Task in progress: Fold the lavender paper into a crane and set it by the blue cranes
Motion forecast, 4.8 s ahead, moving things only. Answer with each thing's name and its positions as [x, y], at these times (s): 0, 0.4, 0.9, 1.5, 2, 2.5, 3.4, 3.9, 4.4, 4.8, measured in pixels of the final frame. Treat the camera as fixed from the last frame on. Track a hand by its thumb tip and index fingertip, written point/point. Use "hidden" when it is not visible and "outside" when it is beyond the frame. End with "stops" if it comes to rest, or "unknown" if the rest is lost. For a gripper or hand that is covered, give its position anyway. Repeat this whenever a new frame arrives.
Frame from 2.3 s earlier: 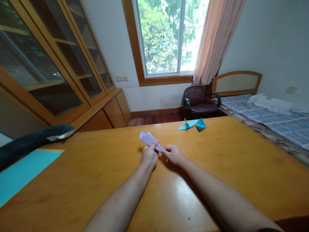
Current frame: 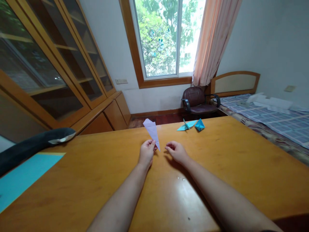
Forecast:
lavender folded paper: [152, 131] [164, 149] [165, 151] [166, 153] [165, 154] stops
left hand: [157, 140]/[156, 143] [162, 151]/[163, 152] [165, 151]/[166, 153] [163, 152]/[162, 158] [161, 153]/[162, 156] [162, 153]/[163, 155] [162, 154]/[163, 157] [162, 154]/[162, 156] [156, 156]/[157, 159] [156, 157]/[156, 160]
right hand: [166, 148]/[165, 148] [168, 148]/[165, 145] [168, 149]/[168, 152] [169, 149]/[171, 152] [167, 152]/[168, 154] [167, 152]/[168, 154] [166, 154]/[166, 156] stops

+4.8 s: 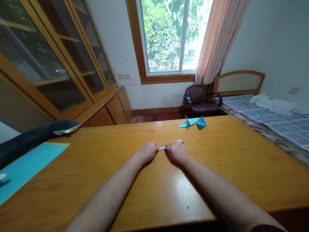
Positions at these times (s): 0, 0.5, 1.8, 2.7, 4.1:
lavender folded paper: [164, 148] [167, 146] [172, 145] [171, 147] [176, 145]
left hand: [157, 151]/[157, 154] [157, 151]/[157, 155] [158, 152]/[159, 155] [166, 150]/[167, 154] [170, 152]/[170, 155]

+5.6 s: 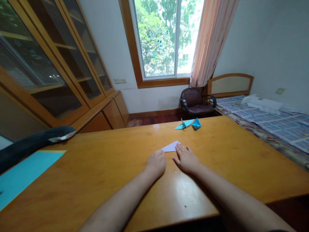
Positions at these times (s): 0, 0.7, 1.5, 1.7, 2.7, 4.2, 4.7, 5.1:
lavender folded paper: [171, 148] [171, 147] [169, 140] [166, 139] [163, 148] [161, 151] [168, 148] [162, 149]
left hand: [164, 157]/[164, 155] [157, 151]/[155, 153] [160, 149]/[160, 150] [158, 148]/[158, 149] [160, 151]/[160, 154] stops
right hand: [174, 158]/[176, 146] [173, 158]/[175, 146] [180, 148]/[182, 137] [180, 149]/[181, 138] [165, 151]/[166, 154] [162, 152]/[164, 151] [170, 148]/[171, 149] [162, 148]/[164, 148]

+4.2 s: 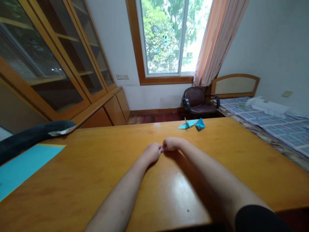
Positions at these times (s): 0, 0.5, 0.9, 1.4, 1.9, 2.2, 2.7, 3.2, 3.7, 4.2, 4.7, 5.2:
lavender folded paper: [163, 150] [170, 148] [164, 149] [164, 150] [164, 149] [168, 149] [164, 150] [161, 149] [161, 147] [159, 140] [160, 142] [160, 143]
left hand: [162, 149]/[161, 153] [163, 149]/[161, 153] [163, 149]/[162, 153] [163, 150]/[161, 153] [163, 149]/[161, 153] [163, 150]/[161, 153] [163, 151]/[163, 152] [159, 151]/[162, 152] [160, 149]/[159, 143] [160, 141]/[155, 139] [161, 143]/[158, 140] [161, 145]/[158, 142]
right hand: [164, 152]/[166, 151] [172, 148]/[173, 149] [164, 148]/[166, 147] [164, 151]/[167, 150] [164, 152]/[166, 151] [166, 150]/[166, 149] [165, 148]/[166, 149] [163, 150]/[163, 151] [164, 149]/[164, 148] [164, 145]/[162, 144] [164, 145]/[164, 148] [161, 146]/[163, 148]

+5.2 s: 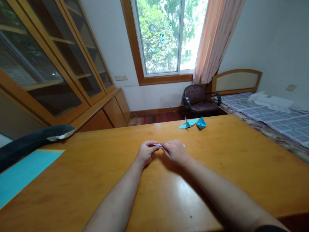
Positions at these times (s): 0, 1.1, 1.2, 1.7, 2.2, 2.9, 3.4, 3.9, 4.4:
lavender folded paper: [160, 145] [160, 145] [161, 146] [186, 148] [187, 149] [184, 145] [164, 148] stops
left hand: [161, 147]/[158, 144] [161, 146]/[158, 143] [162, 147]/[159, 143] [161, 148]/[163, 149] [161, 148]/[162, 151] [163, 150]/[163, 152] [163, 150]/[164, 151] [161, 148]/[161, 150] [163, 150]/[163, 152]
right hand: [161, 148]/[164, 149] [161, 148]/[162, 148] [161, 148]/[163, 149] [166, 151]/[166, 151] [166, 150]/[166, 152] [166, 151]/[168, 153] [166, 150]/[169, 153] [166, 149]/[170, 151] [167, 150]/[169, 154]

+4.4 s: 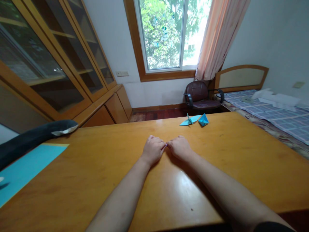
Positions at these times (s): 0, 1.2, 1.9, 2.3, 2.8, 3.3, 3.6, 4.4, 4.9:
lavender folded paper: [166, 144] [168, 143] [169, 140] [169, 142] [169, 140] [171, 135] [172, 137] [169, 139] [172, 137]
left hand: [166, 145]/[166, 148] [165, 145]/[167, 143] [166, 145]/[169, 141] [167, 143]/[168, 149] [166, 141]/[166, 148] [167, 139]/[169, 143] [168, 140]/[169, 146] [174, 143]/[170, 148] [173, 146]/[170, 150]
right hand: [170, 146]/[171, 150] [170, 144]/[168, 142] [172, 136]/[170, 137] [171, 140]/[171, 138] [172, 138]/[172, 138] [167, 140]/[171, 143] [177, 132]/[180, 135] [169, 140]/[173, 143] [172, 136]/[178, 140]

